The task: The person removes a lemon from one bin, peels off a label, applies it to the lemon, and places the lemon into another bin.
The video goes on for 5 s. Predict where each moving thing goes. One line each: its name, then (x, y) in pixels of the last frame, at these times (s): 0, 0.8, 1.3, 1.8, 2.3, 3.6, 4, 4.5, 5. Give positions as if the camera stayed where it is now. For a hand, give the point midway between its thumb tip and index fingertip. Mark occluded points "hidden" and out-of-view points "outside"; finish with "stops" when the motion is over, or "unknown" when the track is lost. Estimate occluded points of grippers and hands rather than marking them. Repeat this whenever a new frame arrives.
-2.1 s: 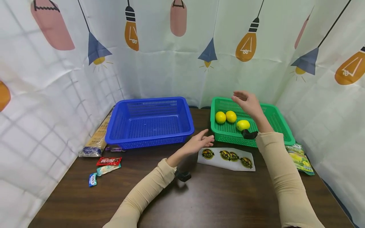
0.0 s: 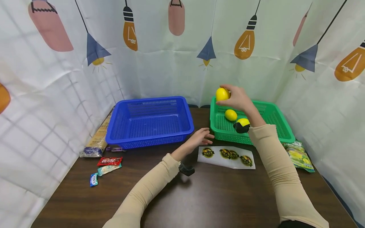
yellow lemon: (222, 95) (207, 161) (207, 169) (205, 171) stops
black and gold sticker label: (208, 152) (208, 152) (208, 152) (208, 152) (208, 152) (206, 142) (204, 163) (204, 173) (205, 171)
left hand: (204, 130) (192, 145) (194, 151) (193, 151) (191, 146) (194, 143) (192, 150) (200, 166) (200, 169)
right hand: (214, 94) (197, 161) (197, 169) (195, 172) (202, 152) (204, 144) (200, 160) (199, 170) (199, 172)

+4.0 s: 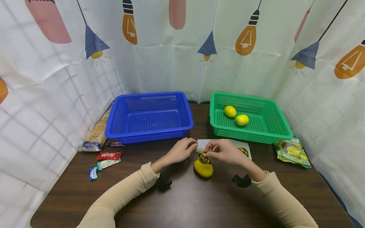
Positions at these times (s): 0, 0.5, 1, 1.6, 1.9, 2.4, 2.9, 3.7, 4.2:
black and gold sticker label: (205, 158) (204, 168) stops
left hand: (192, 146) (200, 162) (200, 164) (200, 166) (203, 169) stops
right hand: (200, 156) (199, 166) (199, 167) (201, 168) (199, 165) (197, 167) (197, 166) (199, 165) (208, 155)

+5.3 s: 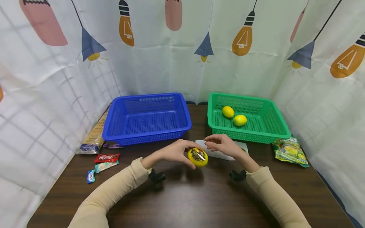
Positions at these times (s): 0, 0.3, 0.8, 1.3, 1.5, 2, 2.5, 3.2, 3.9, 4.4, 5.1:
yellow lemon: (198, 157) (190, 134) (177, 102) (170, 102) (169, 108) (169, 113) (165, 115) stops
black and gold sticker label: (198, 155) (190, 131) (176, 99) (169, 99) (169, 105) (169, 110) (166, 111) stops
left hand: (195, 160) (187, 136) (172, 103) (164, 102) (164, 108) (162, 113) (163, 103) (182, 130) (197, 142) (203, 129) (209, 124)
right hand: (200, 143) (194, 132) (185, 118) (181, 122) (182, 123) (181, 123) (186, 123) (196, 149) (208, 148) (221, 107) (225, 100)

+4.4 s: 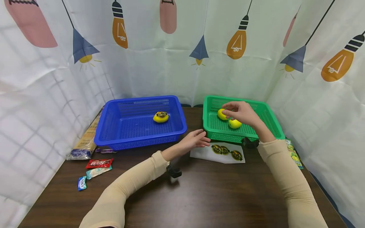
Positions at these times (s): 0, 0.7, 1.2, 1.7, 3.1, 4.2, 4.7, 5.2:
yellow lemon: (223, 115) (223, 115) (214, 116) (213, 114) (210, 170) stops
left hand: (199, 132) (205, 127) (206, 128) (205, 128) (201, 148) (207, 148) (207, 144) (208, 142)
right hand: (218, 110) (221, 103) (212, 116) (209, 113) (203, 174) (212, 149) stops

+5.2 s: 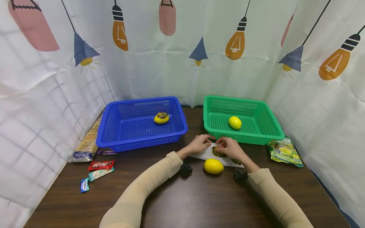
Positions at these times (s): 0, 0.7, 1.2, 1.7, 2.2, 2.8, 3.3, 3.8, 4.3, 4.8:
black and gold sticker label: (217, 151) (217, 157) (217, 168) (215, 169) stops
left hand: (209, 142) (207, 144) (204, 158) (210, 167) (210, 166) (210, 166) (209, 168) stops
right hand: (211, 148) (212, 154) (208, 165) (205, 164) (208, 167) (210, 166) (205, 165) stops

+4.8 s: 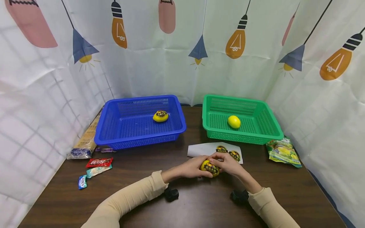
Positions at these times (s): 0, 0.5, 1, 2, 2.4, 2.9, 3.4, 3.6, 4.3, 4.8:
yellow lemon: (209, 168) (209, 169) (208, 168) (189, 132) (171, 108) (152, 104) (149, 116) stops
black and gold sticker label: (211, 168) (210, 168) (210, 167) (188, 129) (170, 105) (151, 102) (148, 113) stops
left hand: (208, 170) (206, 171) (207, 172) (186, 133) (168, 108) (148, 104) (143, 115) (143, 115) (155, 102) (184, 144)
right hand: (204, 162) (212, 153) (209, 150) (195, 131) (181, 124) (177, 125) (177, 124) (177, 124) (189, 134) (199, 154)

